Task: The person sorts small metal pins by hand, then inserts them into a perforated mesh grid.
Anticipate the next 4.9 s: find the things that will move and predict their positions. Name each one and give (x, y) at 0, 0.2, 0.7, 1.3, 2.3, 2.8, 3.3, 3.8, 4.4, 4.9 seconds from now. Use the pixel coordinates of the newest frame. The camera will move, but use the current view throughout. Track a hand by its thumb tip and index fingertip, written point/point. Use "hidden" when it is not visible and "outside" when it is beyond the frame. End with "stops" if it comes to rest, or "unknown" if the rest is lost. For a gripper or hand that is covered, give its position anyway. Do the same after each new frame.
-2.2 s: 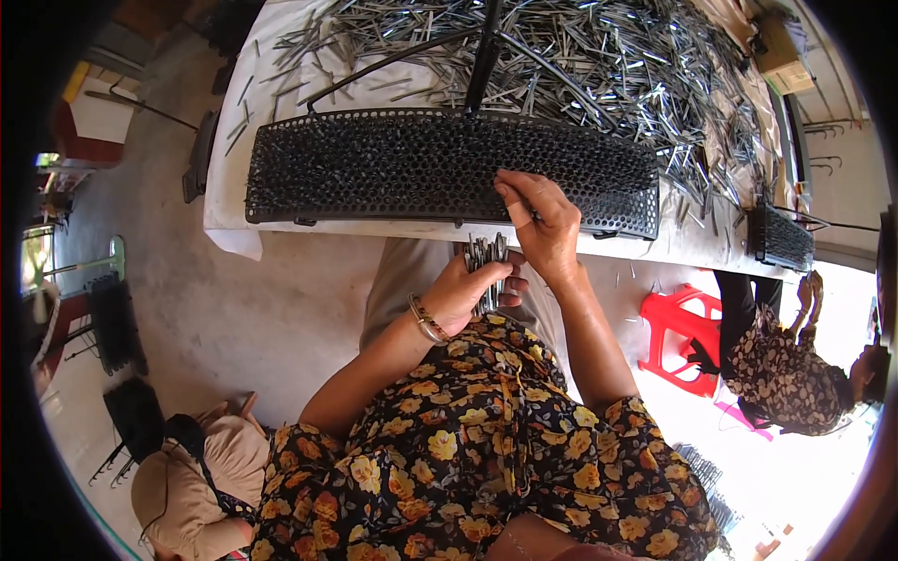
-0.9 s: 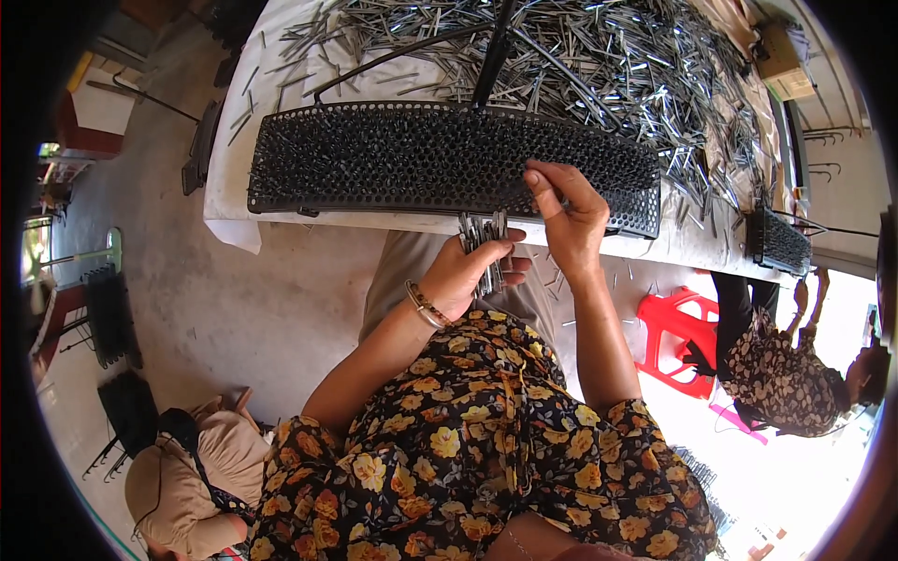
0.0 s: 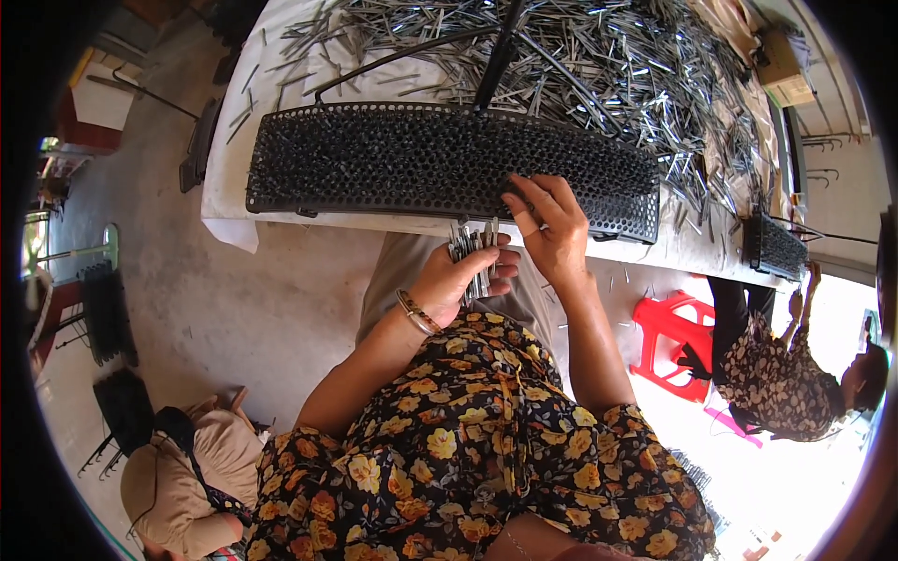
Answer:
left hand: (494, 248)/(505, 242) (496, 251)/(506, 248) (491, 254)/(503, 247) (488, 253)/(502, 242) (492, 253)/(499, 246) (492, 260)/(501, 260) (495, 263)/(500, 261) (494, 262)/(505, 265) (505, 256)/(515, 255) (504, 255)/(517, 255)
right hand: (511, 199)/(517, 183) (499, 231)/(502, 218) (523, 182)/(526, 170) (505, 200)/(504, 184) (504, 237)/(502, 229) (504, 189)/(505, 176) (496, 210)/(494, 190) (511, 200)/(513, 184) (525, 227)/(519, 224) (537, 181)/(538, 166)

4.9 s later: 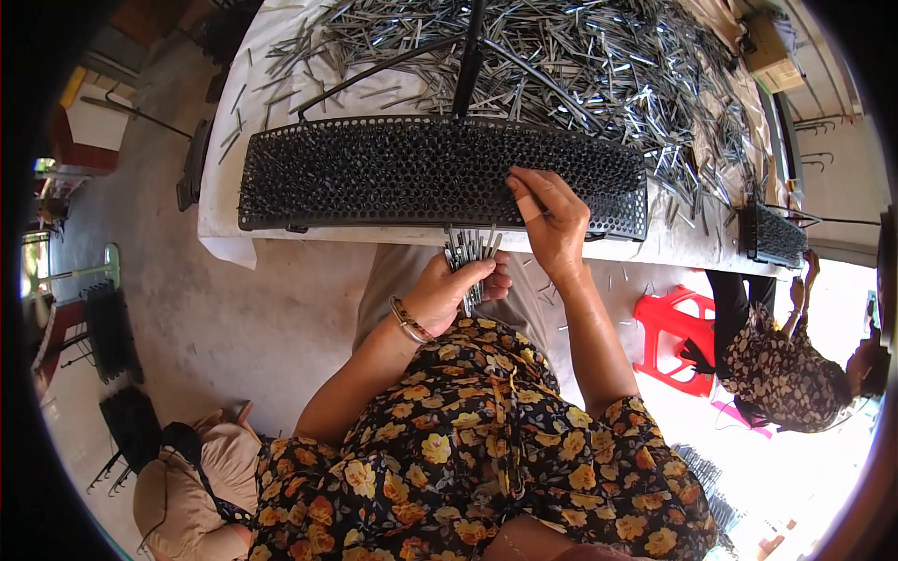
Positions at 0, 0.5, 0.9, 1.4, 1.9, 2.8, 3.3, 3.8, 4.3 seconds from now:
right hand: (518, 185)/(518, 170) (495, 228)/(495, 214) (536, 188)/(536, 176) (522, 189)/(523, 176) (518, 194)/(520, 177) (512, 199)/(512, 181) (516, 229)/(514, 227) (526, 191)/(527, 183) (512, 206)/(513, 194)

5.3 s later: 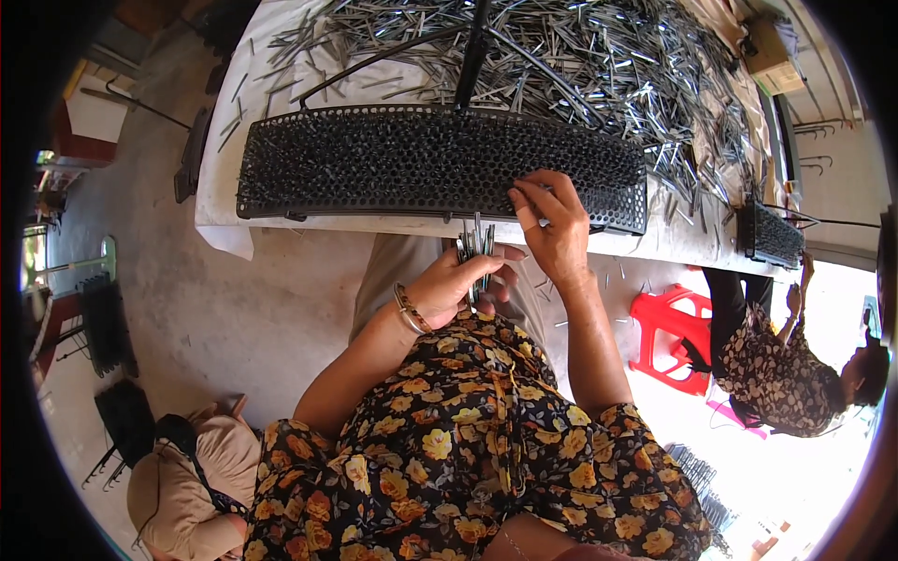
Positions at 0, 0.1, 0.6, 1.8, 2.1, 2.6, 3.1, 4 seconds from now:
bundle of small metal pins: (476, 255) (475, 252) (484, 249) (488, 249) (476, 241) (468, 243) (471, 258) (424, 321)
left hand: (498, 258)/(518, 259) (497, 255)/(520, 257) (513, 258)/(528, 256) (513, 252)/(526, 258) (502, 235)/(519, 235) (492, 241)/(504, 247) (493, 260)/(505, 264) (446, 326)/(457, 333)
right hand: (520, 196)/(522, 183) (515, 198)/(520, 185) (516, 236)/(513, 227) (556, 179)/(556, 161) (540, 212)/(532, 198) (548, 181)/(552, 162) (531, 189)/(533, 169) (433, 220)/(433, 199)

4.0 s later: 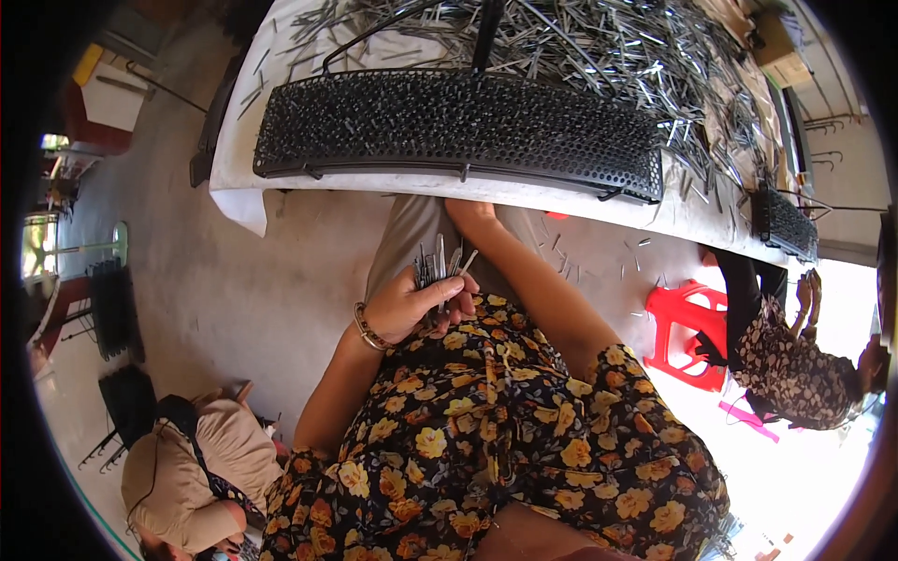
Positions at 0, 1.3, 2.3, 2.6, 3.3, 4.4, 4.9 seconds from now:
bundle of small metal pins: (438, 276) (442, 262) (391, 180) (336, 180) (464, 200) (467, 195) (466, 216)
black perforated mesh rack: (460, 125) (460, 125) (462, 125) (423, 121) (414, 122) stops
left hand: (461, 281)/(472, 292) (463, 261)/(478, 267) (408, 166)/(419, 165) (348, 164)/(361, 160) (488, 197)/(504, 203) (498, 188)/(514, 192) (491, 212)/(508, 214)
right hand: (450, 195)/(450, 175) (467, 162)/(471, 138) (698, 168)/(681, 161) (667, 155)/(648, 152) (522, 108)/(529, 104) (533, 147)/(530, 149) (538, 121)/(539, 113)

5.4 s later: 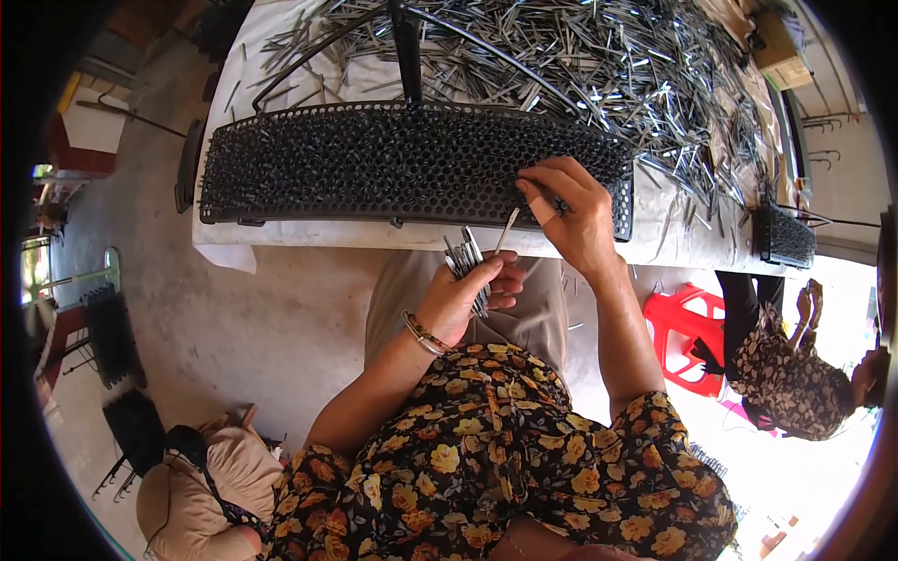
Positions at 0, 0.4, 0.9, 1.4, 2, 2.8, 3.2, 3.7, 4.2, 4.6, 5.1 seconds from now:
bundle of small metal pins: (469, 264) (468, 263) (469, 264) (481, 258) (488, 259) (473, 263) (472, 265) (471, 265) (471, 256) (461, 261) (450, 261)
left hand: (495, 260)/(512, 257) (497, 259)/(514, 257) (499, 260)/(514, 258) (513, 260)/(530, 256) (514, 253)/(527, 253) (494, 255)/(513, 252) (496, 260)/(513, 256) (498, 260)/(514, 257) (493, 254)/(509, 249) (485, 260)/(499, 253) (477, 254)/(496, 250)
right hand: (529, 188)/(529, 173) (531, 184)/(532, 169) (530, 187)/(534, 172) (546, 206)/(547, 187) (542, 187)/(543, 170) (547, 182)/(550, 169) (551, 187)/(553, 172) (547, 195)/(550, 177) (520, 176)/(521, 162) (516, 178)/(519, 165) (484, 222)/(488, 205)

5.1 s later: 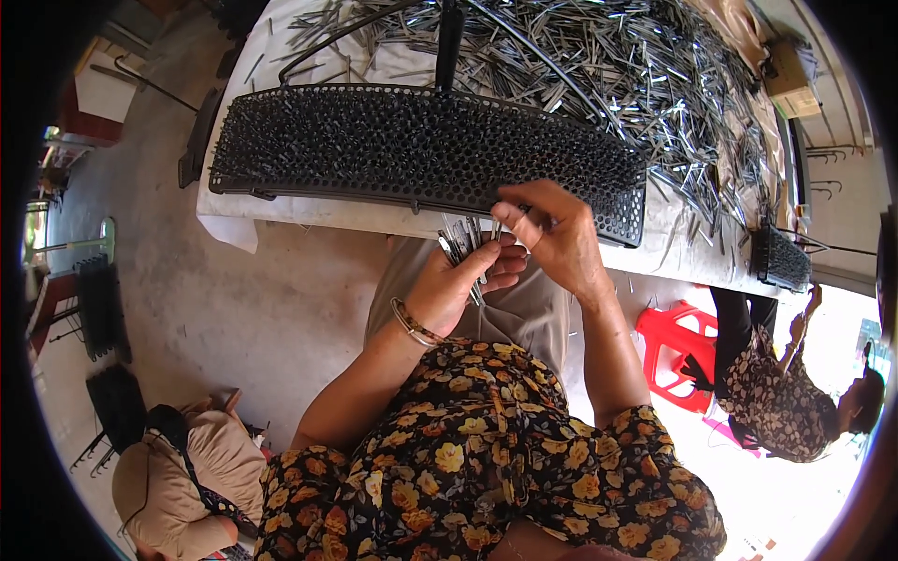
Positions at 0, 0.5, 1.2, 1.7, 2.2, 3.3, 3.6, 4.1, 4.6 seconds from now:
left hand: (494, 243)/(511, 242) (502, 252)/(515, 251) (490, 244)/(501, 239) (483, 243)/(502, 251) (479, 248)/(491, 259) (474, 246)/(496, 244) (486, 255)/(506, 255) (488, 246)/(505, 246) (480, 245)/(500, 241)
right hand: (504, 211)/(508, 197) (527, 169)/(531, 156) (497, 213)/(499, 197) (479, 170)/(484, 158) (463, 184)/(466, 168) (468, 194)/(474, 179) (474, 216)/(476, 205) (496, 166)/(500, 154) (478, 199)/(476, 180)

